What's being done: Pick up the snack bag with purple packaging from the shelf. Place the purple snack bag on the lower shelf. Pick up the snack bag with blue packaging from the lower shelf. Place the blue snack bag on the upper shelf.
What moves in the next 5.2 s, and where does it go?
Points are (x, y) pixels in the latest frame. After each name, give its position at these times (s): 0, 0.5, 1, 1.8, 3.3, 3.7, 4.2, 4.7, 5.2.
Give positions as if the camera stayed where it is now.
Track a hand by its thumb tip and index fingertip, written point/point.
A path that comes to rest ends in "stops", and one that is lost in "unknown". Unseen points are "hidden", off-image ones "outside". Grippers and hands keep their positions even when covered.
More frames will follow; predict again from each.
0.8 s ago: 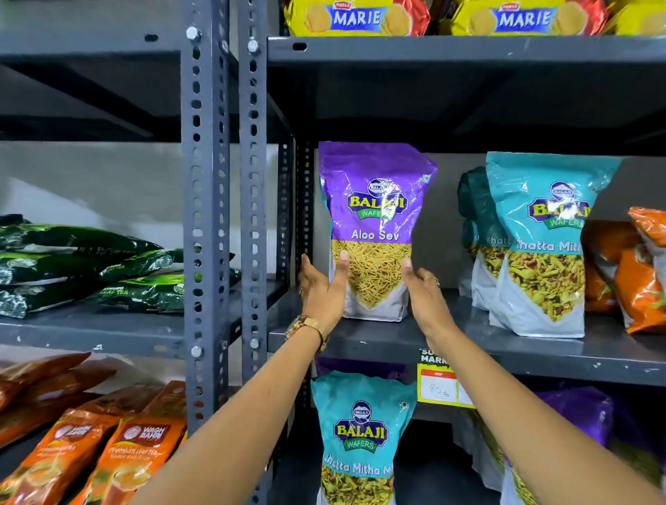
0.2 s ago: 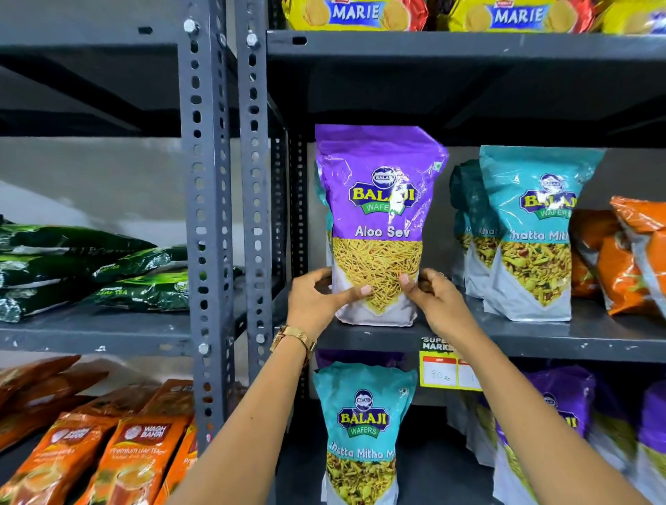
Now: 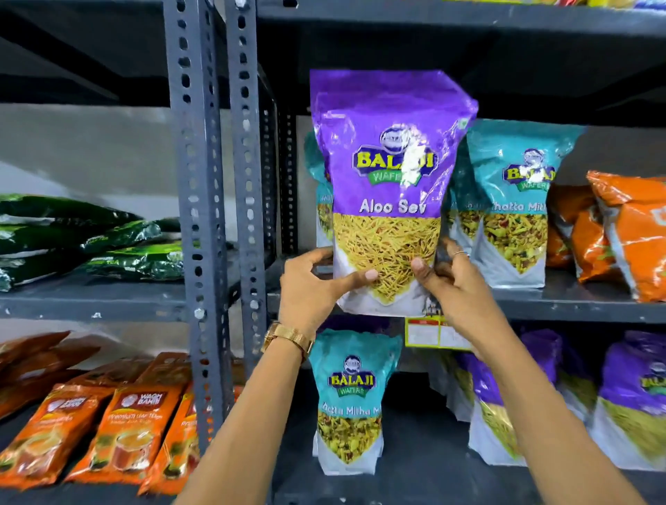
purple Balaji Aloo Sev snack bag: (388, 195) (504, 371) (489, 430) (442, 401) stops
teal Balaji Khatta Mitha snack bag: (351, 401) (351, 401) (351, 401) (351, 401) (391, 224) (362, 198) (355, 197) (354, 208) (354, 208)
left hand: (378, 275)/(357, 253) (448, 483)/(434, 423) (471, 497)/(446, 458) (387, 437)/(385, 438) (364, 307)/(329, 259) (354, 246)/(336, 234) (348, 240)/(327, 229) (364, 305)/(355, 290) (415, 416)/(392, 398)
right hand: (410, 261)/(411, 239) (508, 498)/(522, 429) (495, 495)/(502, 461) (414, 445)/(412, 454) (406, 296)/(420, 283) (379, 230)/(385, 232) (371, 232)/(375, 232) (413, 311)/(409, 299) (444, 431)/(461, 427)

